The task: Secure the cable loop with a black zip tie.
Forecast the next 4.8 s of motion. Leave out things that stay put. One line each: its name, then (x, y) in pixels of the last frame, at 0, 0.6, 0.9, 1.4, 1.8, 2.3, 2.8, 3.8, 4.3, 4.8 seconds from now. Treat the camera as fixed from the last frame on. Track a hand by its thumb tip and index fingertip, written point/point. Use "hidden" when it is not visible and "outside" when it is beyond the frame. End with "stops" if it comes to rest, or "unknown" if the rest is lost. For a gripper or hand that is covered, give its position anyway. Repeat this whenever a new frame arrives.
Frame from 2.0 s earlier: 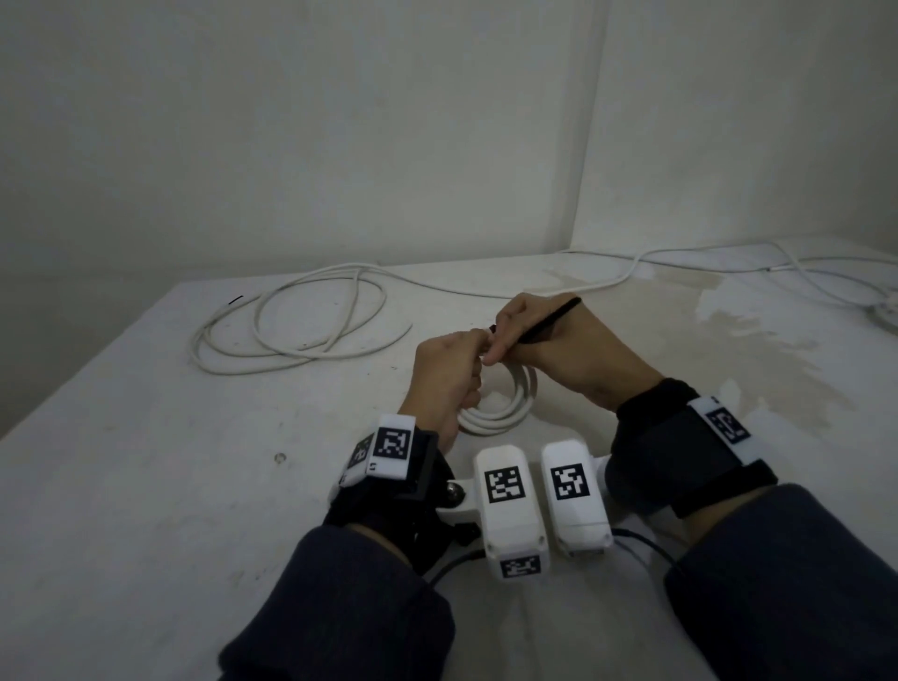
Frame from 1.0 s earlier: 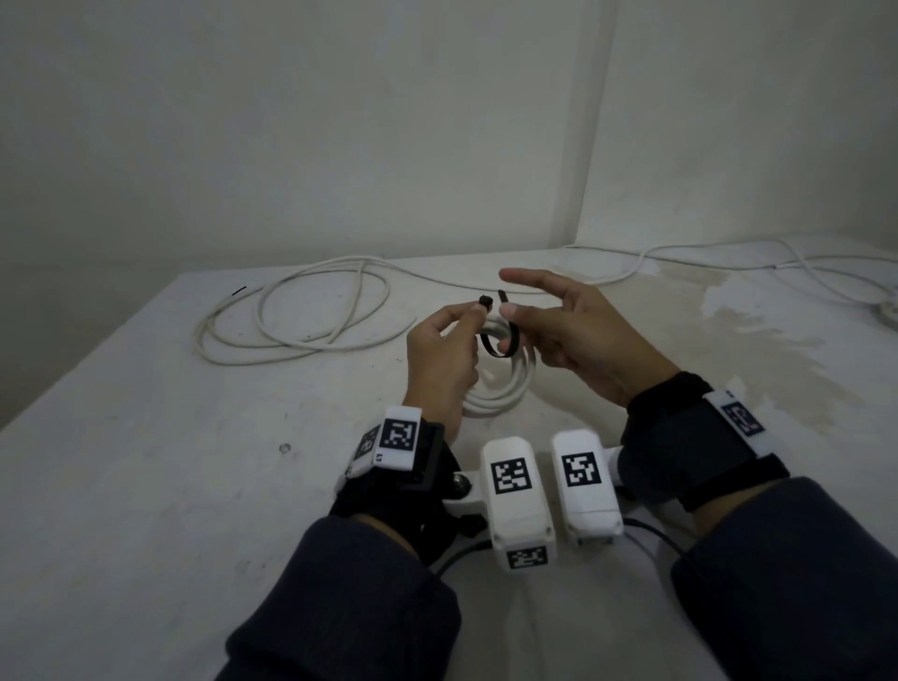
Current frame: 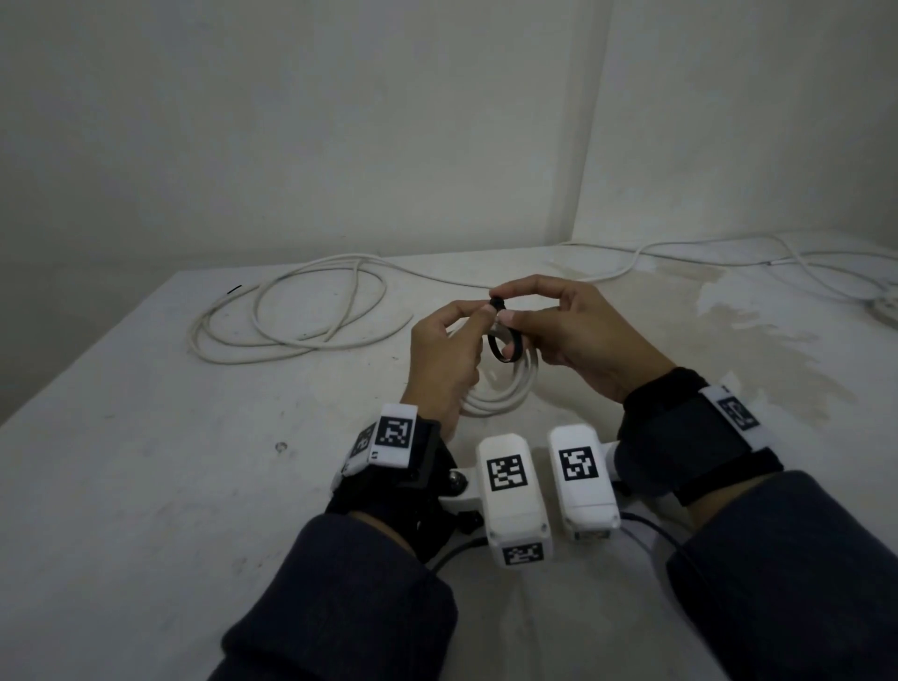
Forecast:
small coiled white cable: (501, 376) (502, 377) (508, 381) (505, 378) (511, 377) (509, 377) (506, 375) (526, 382) stops
black zip tie: (505, 337) (508, 338) (516, 338) (502, 329) (512, 319) (506, 314) (504, 315) (537, 296) stops
left hand: (489, 309)/(501, 309) (496, 308)/(508, 310) (500, 309)/(515, 314) (491, 311)/(504, 310) (501, 313)/(516, 314) (493, 309)/(510, 310) (491, 312)/(508, 315) (512, 319)/(530, 337) (530, 321)/(529, 342) (528, 327)/(528, 334)
right hand: (500, 313)/(492, 297) (500, 312)/(501, 303) (508, 309)/(509, 305) (504, 324)/(495, 299) (506, 315)/(514, 306) (503, 336)/(504, 302) (513, 292)/(514, 285) (550, 265)/(543, 274) (526, 309)/(522, 311) (522, 310)/(525, 314)

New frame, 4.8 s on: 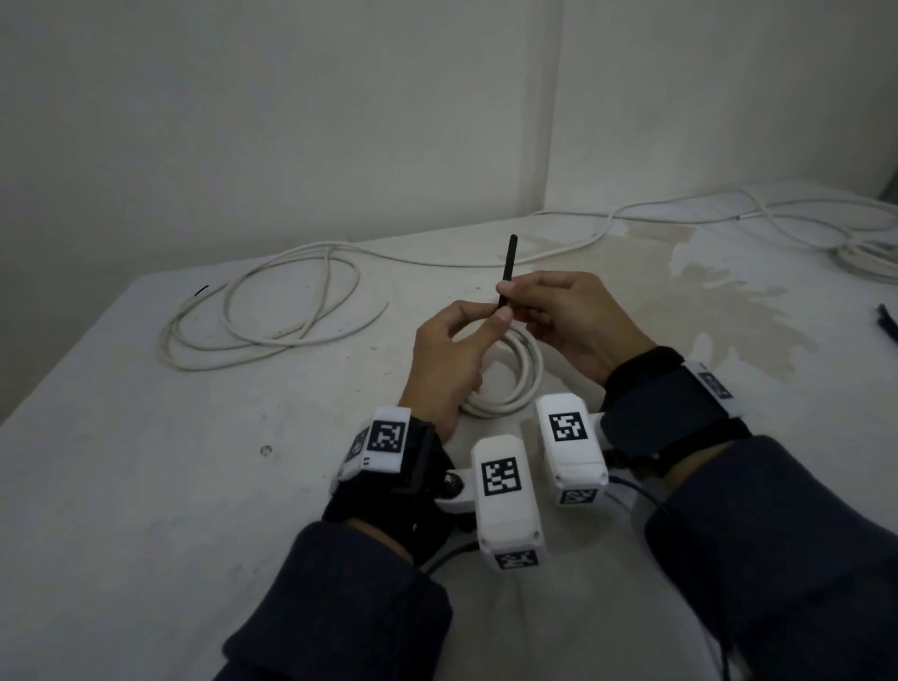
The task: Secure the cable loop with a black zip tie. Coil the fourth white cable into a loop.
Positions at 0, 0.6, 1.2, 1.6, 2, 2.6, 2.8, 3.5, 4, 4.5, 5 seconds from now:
small coiled white cable: (504, 374) (505, 376) (567, 371) (700, 309) (804, 267) (818, 278) (829, 279) stops
black zip tie: (507, 275) (512, 271) (573, 265) (702, 224) (845, 231) (849, 241) (851, 245) (856, 255) stops
long white cable: (564, 250) (564, 250) (564, 250) (564, 250) (564, 250) (626, 223) (600, 190) (554, 326) (459, 314) (357, 170) (445, 339)
left hand: (502, 308)/(503, 315) (503, 305)/(499, 332) (565, 292)/(564, 321) (706, 238)/(702, 258) (696, 230)/(669, 233) (596, 234)/(598, 242) (567, 217)/(576, 198) (519, 327)/(531, 321) (429, 291)/(444, 248) (356, 140)/(332, 55) (408, 205)/(404, 245)
right hand: (496, 291)/(499, 295) (500, 292)/(506, 294) (569, 280)/(569, 285) (715, 304)/(702, 295) (824, 270)/(833, 261) (797, 236)/(824, 238) (746, 225)/(752, 238) (659, 183)/(660, 189) (578, 261)/(588, 267) (609, 212)/(602, 195) (513, 198)/(525, 171)

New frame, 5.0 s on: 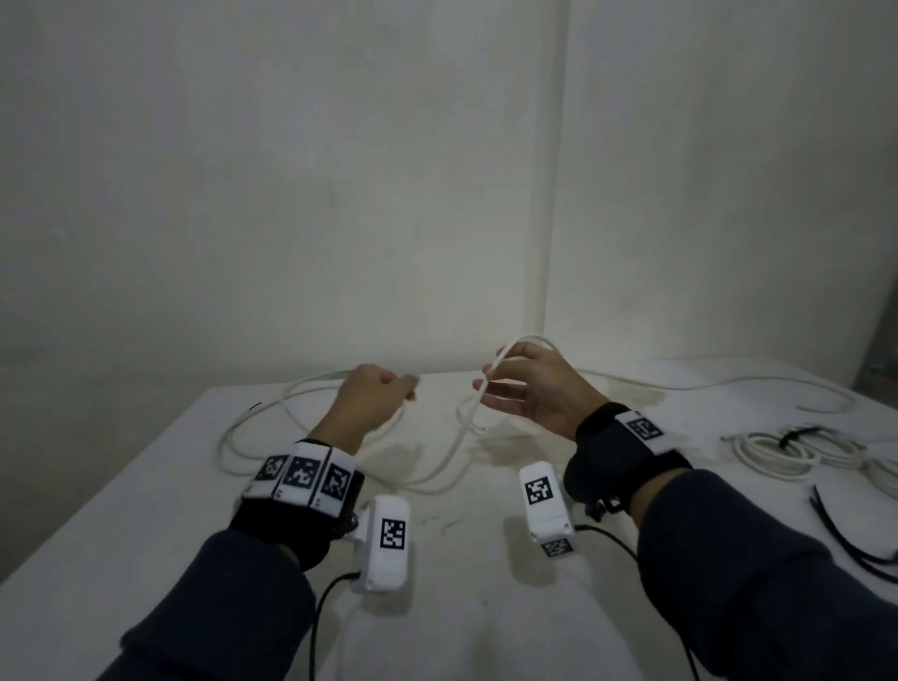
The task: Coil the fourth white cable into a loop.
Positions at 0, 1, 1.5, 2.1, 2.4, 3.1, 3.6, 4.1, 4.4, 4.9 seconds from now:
long white cable: (421, 477) (397, 496) (311, 577) (478, 563) (457, 547) (370, 478) (377, 463) (386, 470) (375, 467) (373, 471)
left hand: (416, 373)/(410, 400) (398, 421)/(411, 426) (278, 484)/(295, 497) (466, 519)/(465, 565) (470, 492)/(465, 541) (377, 451)/(377, 450) (416, 440)/(425, 444) (435, 451)/(449, 447) (423, 440)/(434, 431) (419, 435)/(428, 443)
right hand: (487, 377)/(496, 360) (541, 455)/(531, 447) (545, 455)/(542, 467) (590, 434)/(581, 423) (593, 426)/(587, 414) (547, 433)/(544, 433) (481, 444)/(494, 447) (453, 437)/(457, 412) (429, 474)/(455, 401) (444, 499)/(435, 427)

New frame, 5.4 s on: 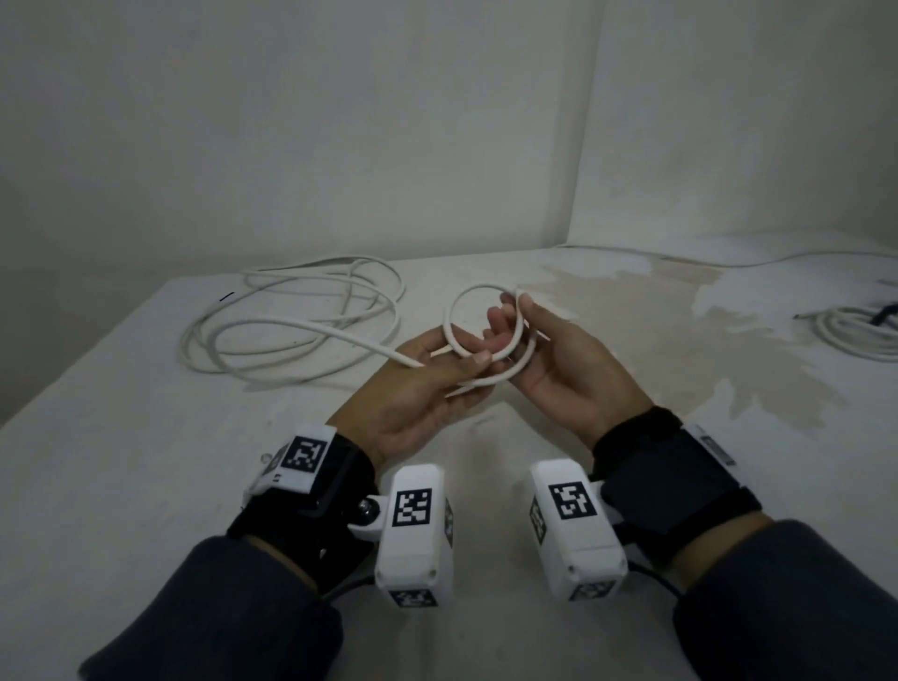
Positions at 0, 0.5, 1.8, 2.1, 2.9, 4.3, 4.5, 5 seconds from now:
long white cable: (414, 362) (410, 312) (452, 309) (463, 308) (505, 390) (459, 331) (485, 318) (485, 328)
left hand: (492, 359)/(496, 347) (410, 296)/(410, 286) (470, 301)/(477, 326) (477, 305)/(486, 325) (488, 345)/(497, 399) (449, 301)/(465, 285) (486, 296)/(502, 321) (476, 305)/(497, 332)
right hand: (515, 297)/(501, 300) (516, 291)/(494, 298) (476, 347)/(487, 295) (484, 340)/(502, 335) (597, 276)/(589, 286) (503, 308)/(491, 331) (504, 304)/(497, 280) (496, 304)/(471, 285)

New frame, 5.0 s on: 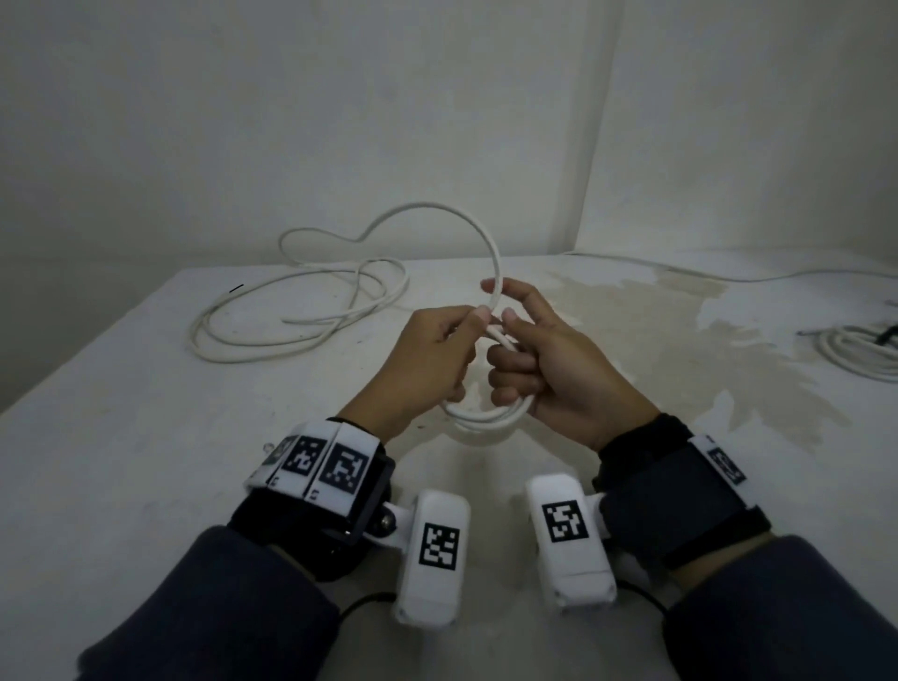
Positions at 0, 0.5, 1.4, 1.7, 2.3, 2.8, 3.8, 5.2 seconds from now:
long white cable: (490, 330) (472, 357) (516, 344) (473, 354) (477, 363) (482, 370) (551, 327) (500, 357)
left hand: (482, 307)/(502, 334) (465, 307)/(484, 320) (443, 345)/(453, 330) (404, 301)/(410, 288) (466, 305)/(494, 298) (483, 309)/(507, 320) (521, 409)/(532, 368) (443, 291)/(462, 261)
right hand: (502, 306)/(478, 287) (493, 336)/(488, 322) (582, 294)/(583, 289) (526, 309)/(517, 308) (495, 327)/(488, 322) (492, 326)/(484, 282) (597, 311)/(627, 293) (523, 307)/(502, 306)

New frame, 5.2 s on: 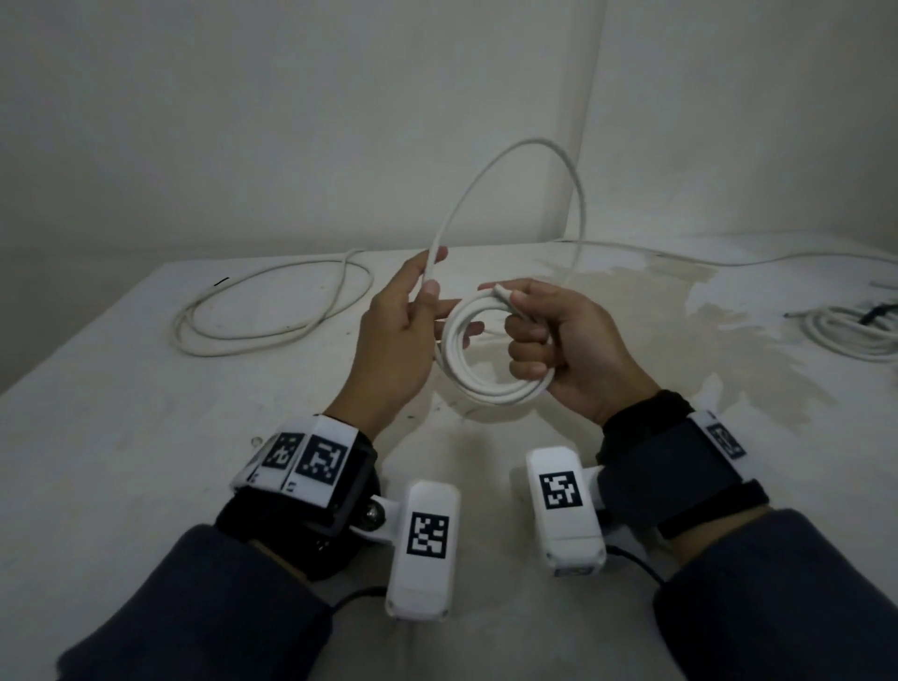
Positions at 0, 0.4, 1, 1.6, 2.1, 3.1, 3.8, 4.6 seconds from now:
long white cable: (488, 344) (493, 338) (479, 358) (480, 372) (458, 344) (395, 249) (386, 200) (400, 216)
left hand: (429, 277)/(448, 247) (417, 281)/(435, 250) (439, 290)/(447, 290) (467, 311)/(488, 319) (428, 273)/(437, 314) (336, 161)/(376, 190) (293, 127)/(341, 169) (326, 130)/(366, 179)
right hand: (511, 293)/(490, 293) (523, 293)/(500, 285) (486, 310)/(463, 309) (478, 323)/(483, 308) (513, 256)/(462, 299) (478, 251)/(467, 274) (444, 243)/(444, 177) (468, 239)/(468, 214)

